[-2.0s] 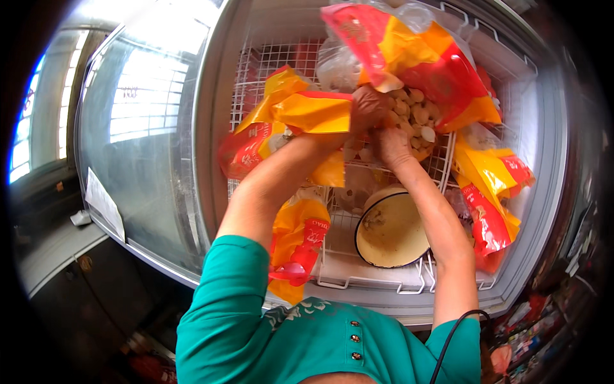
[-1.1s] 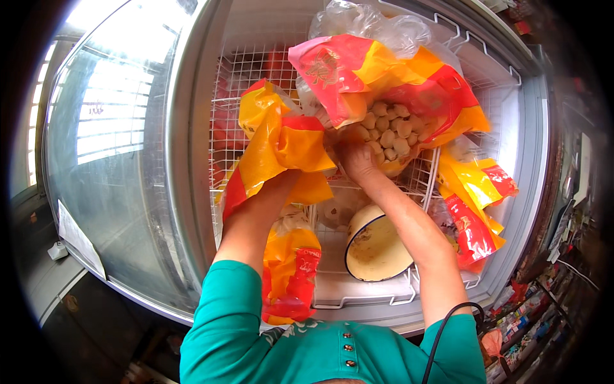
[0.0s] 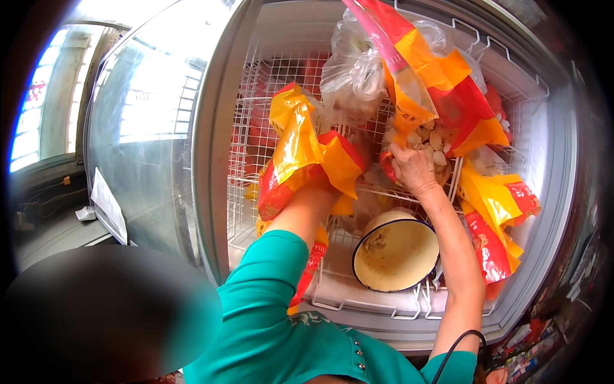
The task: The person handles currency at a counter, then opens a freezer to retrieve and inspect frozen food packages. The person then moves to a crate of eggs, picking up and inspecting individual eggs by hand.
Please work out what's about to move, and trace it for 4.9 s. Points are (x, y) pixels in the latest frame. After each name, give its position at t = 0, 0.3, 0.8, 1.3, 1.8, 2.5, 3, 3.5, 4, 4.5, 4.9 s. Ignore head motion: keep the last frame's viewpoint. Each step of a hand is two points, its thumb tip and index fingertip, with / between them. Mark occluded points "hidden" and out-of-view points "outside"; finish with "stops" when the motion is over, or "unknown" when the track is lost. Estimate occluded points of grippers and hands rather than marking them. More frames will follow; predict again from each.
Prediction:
large red and yellow bag of frozen food: (427, 101) (425, 98) (414, 109) (404, 125) (393, 134) (405, 129) (410, 130) (414, 129) (398, 129) (395, 123) (410, 128)
left hand: (359, 147)/(358, 145) (364, 150)/(362, 147) (424, 159)/(427, 148) (380, 168)/(388, 165) unknown
right hand: (398, 158)/(398, 156) (394, 157)/(394, 154) (378, 155)/(376, 142) (389, 162)/(389, 155) (398, 155)/(395, 146) (403, 148)/(410, 138) (401, 172)/(399, 159) (468, 212)/(466, 203) (474, 252)/(473, 244) (463, 246)/(463, 240) (453, 244)/(453, 238)

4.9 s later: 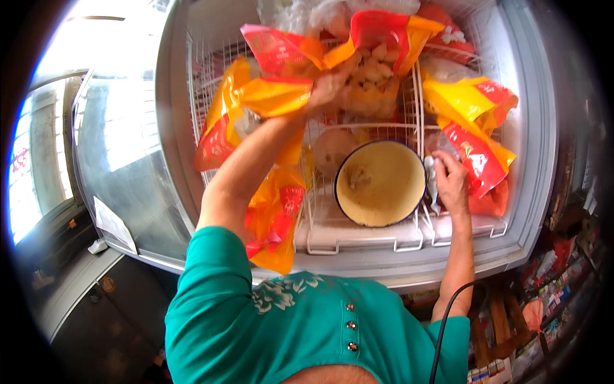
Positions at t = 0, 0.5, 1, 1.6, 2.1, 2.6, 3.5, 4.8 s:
sliding glass freezer lid: (123, 154) (123, 154) (135, 175) (122, 158) (193, 122) (383, 178) (468, 174) (452, 137)
left hand: (351, 92)/(359, 66) (230, 147)/(227, 122) (220, 204)/(204, 208) (208, 199)/(199, 209) (365, 194)/(335, 200) (506, 188)/(489, 185) (514, 201)/(526, 192) (509, 189)/(520, 152)
right hand: (439, 162)/(437, 156) (434, 171)/(430, 164) (416, 215)/(411, 207) (438, 260)/(442, 255) (429, 271)/(434, 267) (469, 285)/(474, 283) (511, 274)/(516, 270) (516, 251)/(524, 244)

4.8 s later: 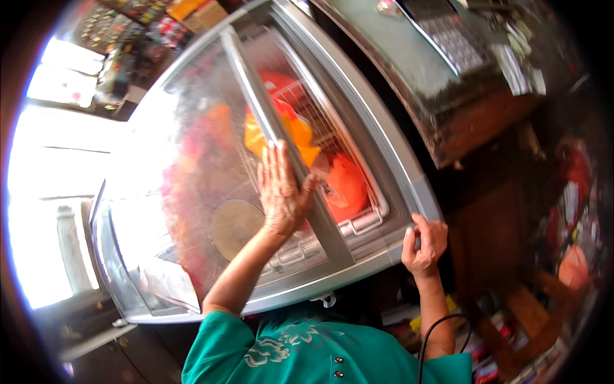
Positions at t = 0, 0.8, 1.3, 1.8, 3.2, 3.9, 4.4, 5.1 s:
sliding glass freezer lid: (211, 182) (208, 186) (222, 203) (235, 148) stops
dark wooden drawer: hidden hidden hidden (567, 140) (567, 140) (535, 120) (536, 121) (528, 122)
left hand: (314, 176)/(279, 143) (401, 131)/(358, 106) (410, 120)/(369, 98) (372, 217)/(344, 189) (218, 254)/(198, 251) (480, 106)/(481, 77) (470, 101)/(469, 77) (476, 110)/(475, 85)
right hand: (412, 229)/(415, 214) (403, 236)/(418, 214) (405, 237)/(408, 219) (404, 248)/(399, 233) (536, 101)/(540, 96) (545, 114)/(545, 116) (556, 144)/(560, 143) (529, 118)/(524, 115)

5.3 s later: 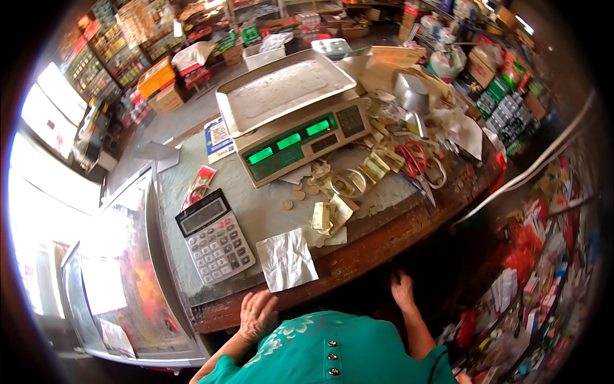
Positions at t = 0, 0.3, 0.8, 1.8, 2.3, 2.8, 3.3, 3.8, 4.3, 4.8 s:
dark wooden drawer: (384, 276) hidden hidden (382, 258) stops
wooden cash drawer: hidden hidden (276, 310) (294, 334) (299, 341) (302, 353) (296, 339) (287, 323) (267, 313) hidden
folded brown banknote: hidden hidden hidden (291, 284) (291, 284) (310, 312) (302, 337) (302, 337) hidden hidden
left hand: (275, 313)/(276, 299) (310, 317)/(313, 302) (286, 312)/(294, 309) (293, 369)/(297, 359) (297, 381)/(299, 371) outside/(307, 367) (305, 381)/(306, 366) (296, 376)/(295, 366) (268, 345)/(277, 344) (285, 281)/(294, 284)
right hand: (393, 274)/(393, 268) (392, 273)/(391, 271) (409, 263)/(404, 263) (364, 295)/(360, 294) (346, 316)/(342, 317) (310, 322)/(299, 316) (310, 327)/(299, 326) (396, 249)/(395, 244) (370, 281)/(369, 280) (361, 313)/(359, 310)

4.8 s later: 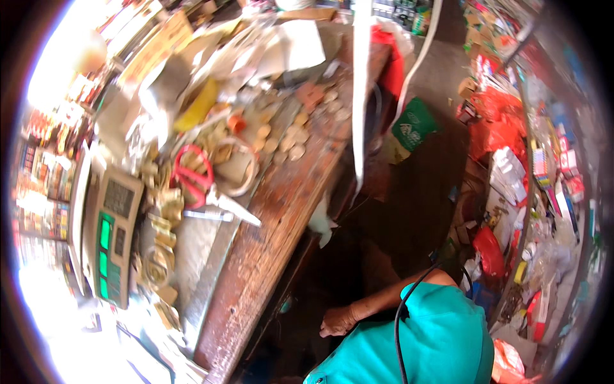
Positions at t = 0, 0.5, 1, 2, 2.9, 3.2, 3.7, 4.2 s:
left hand: (233, 349)/(243, 347) (305, 294)/(307, 298) (372, 188)/(373, 206) (444, 66)/(437, 76) (358, 21)/(364, 26) (353, 20)/(361, 27) (301, 26)/(309, 29) (258, 27)/(265, 30)
right hand: (332, 334)/(329, 332) (382, 272)/(378, 268) (459, 176)/(451, 174) (473, 46)/(470, 48) (403, 4)/(402, 7) outside outside (256, 8)/(256, 11)

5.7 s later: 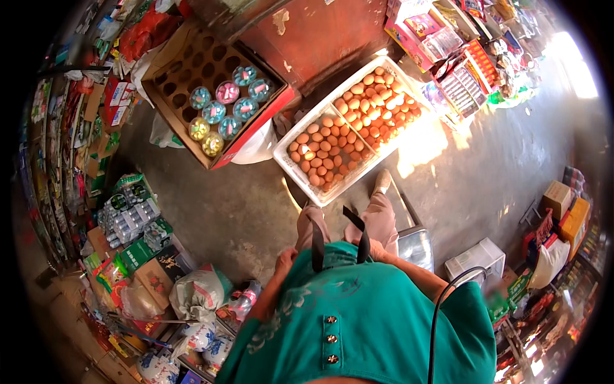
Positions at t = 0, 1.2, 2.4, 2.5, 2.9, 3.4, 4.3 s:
brown egg: hidden hidden (338, 151) (338, 151) (331, 145) (363, 98) hidden
left hand: (299, 256)/(296, 256) (349, 256)/(347, 255) (301, 175)/(297, 179) stops
right hand: (356, 248)/(356, 247) (381, 233)/(383, 229) (347, 165)/(351, 163) (341, 159)/(343, 154) (331, 151)/(325, 142) (355, 106)/(361, 97) (317, 183)/(317, 180)

